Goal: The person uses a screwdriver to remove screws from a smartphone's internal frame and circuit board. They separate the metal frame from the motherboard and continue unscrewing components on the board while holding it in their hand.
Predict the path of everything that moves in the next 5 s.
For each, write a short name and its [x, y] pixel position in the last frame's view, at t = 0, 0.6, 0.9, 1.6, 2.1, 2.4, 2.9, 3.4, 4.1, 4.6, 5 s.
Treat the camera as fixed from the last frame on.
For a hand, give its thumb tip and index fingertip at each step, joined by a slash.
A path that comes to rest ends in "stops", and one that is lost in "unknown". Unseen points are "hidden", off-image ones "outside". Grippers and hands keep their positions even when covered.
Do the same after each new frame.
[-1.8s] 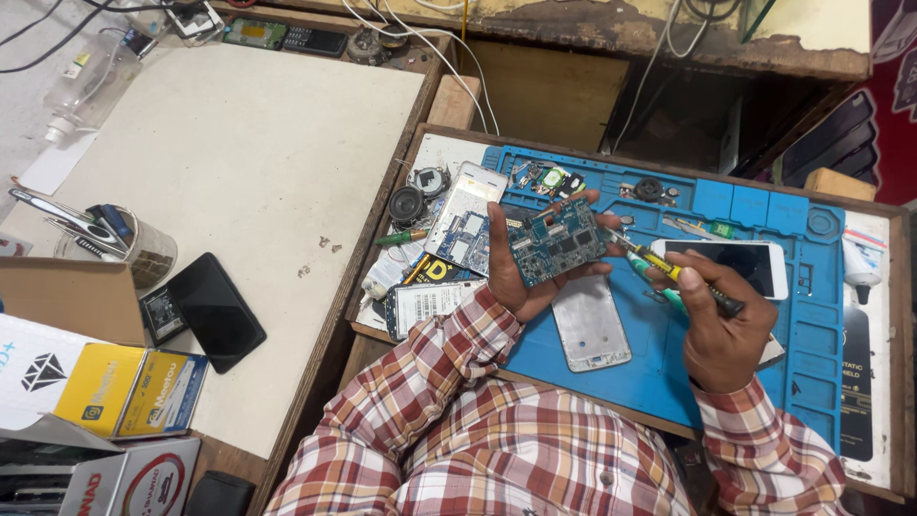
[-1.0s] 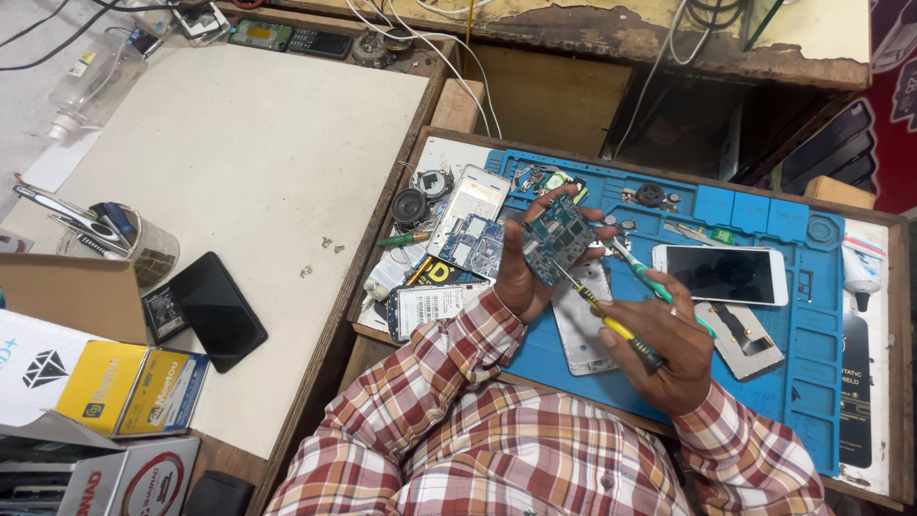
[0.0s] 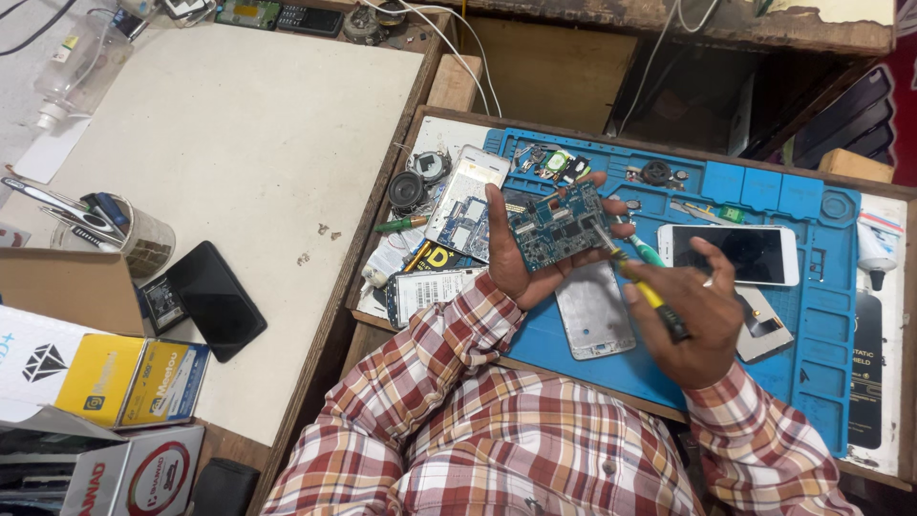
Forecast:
blue-green circuit board: [562, 226] [567, 229] [572, 232] [573, 235] [584, 244] [573, 235] stops
yellow and black screwdriver: [640, 284] [661, 282] [622, 292] [658, 275] [607, 302] [626, 296] [634, 290] [640, 286] [637, 288] [636, 288] [651, 276]
left hand: [480, 191]/[599, 174] [493, 188]/[601, 174] [501, 187]/[612, 182] [498, 182]/[610, 190] [512, 195]/[626, 206] [497, 187]/[612, 193] [494, 186]/[613, 188] [493, 187]/[615, 187] [493, 188]/[612, 186] stops
right hand: [628, 289]/[631, 270] [647, 284]/[644, 268] [613, 300]/[616, 281] [644, 278]/[641, 263] [598, 308]/[596, 293] [616, 300]/[615, 288] [623, 295]/[624, 280] [629, 294]/[628, 279] [624, 293]/[626, 277] [624, 291]/[624, 277] [638, 285]/[636, 269]

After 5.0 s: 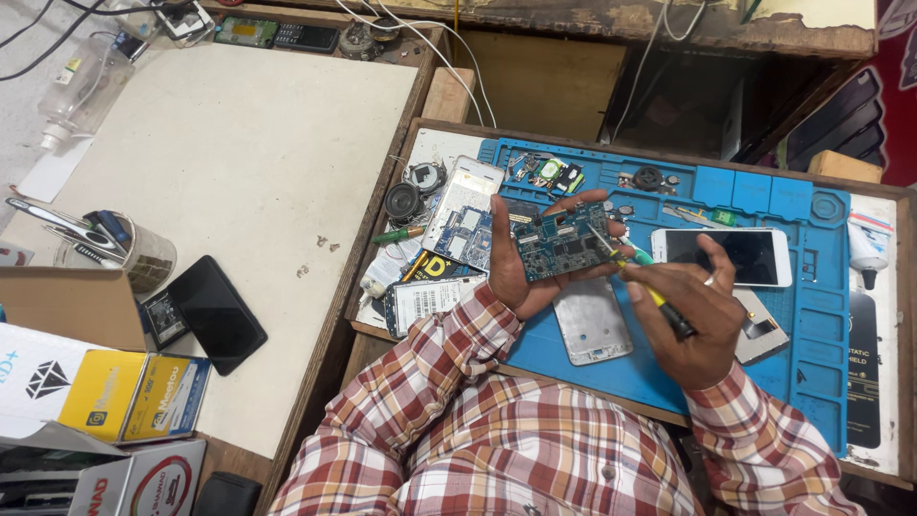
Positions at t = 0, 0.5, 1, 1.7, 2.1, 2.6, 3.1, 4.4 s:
yellow and black screwdriver: [643, 282] [620, 296] [596, 315] [609, 302] [625, 294] [621, 294] [637, 291] [631, 301]
left hand: [484, 198]/[598, 191] [496, 207]/[597, 187] [523, 221]/[595, 186] [512, 210]/[598, 189] [503, 197]/[600, 187] [496, 199]/[602, 194] stops
right hand: [631, 291]/[628, 276] [607, 302]/[607, 289] [582, 322]/[583, 305] [597, 311]/[597, 297] [610, 304]/[614, 279] [610, 301]/[610, 279] [620, 297]/[624, 278] [618, 303]/[619, 287]

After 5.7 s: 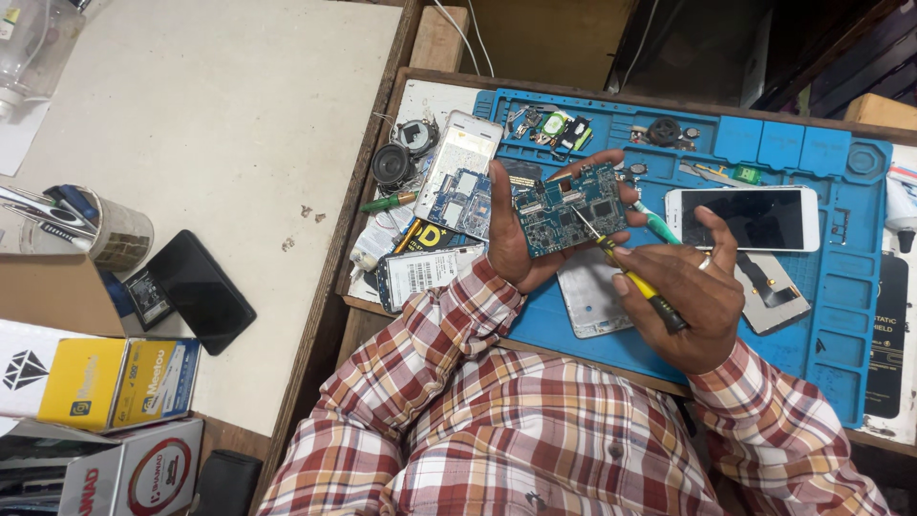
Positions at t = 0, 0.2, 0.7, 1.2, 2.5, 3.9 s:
blue-green circuit board: [572, 211] [570, 211] [574, 213] [574, 210] [584, 234] [618, 230]
yellow and black screwdriver: [630, 272] [632, 272] [647, 269] [634, 273] [690, 243] [706, 224]
left hand: [478, 166]/[610, 158] [477, 167]/[612, 160] [482, 164]/[621, 168] [481, 168]/[615, 159] [509, 168]/[628, 165] [540, 199]/[630, 175]
right hand: [617, 276]/[618, 261] [619, 277]/[621, 263] [634, 272]/[636, 258] [625, 276]/[622, 266] [665, 252]/[666, 237] [624, 288]/[675, 217]

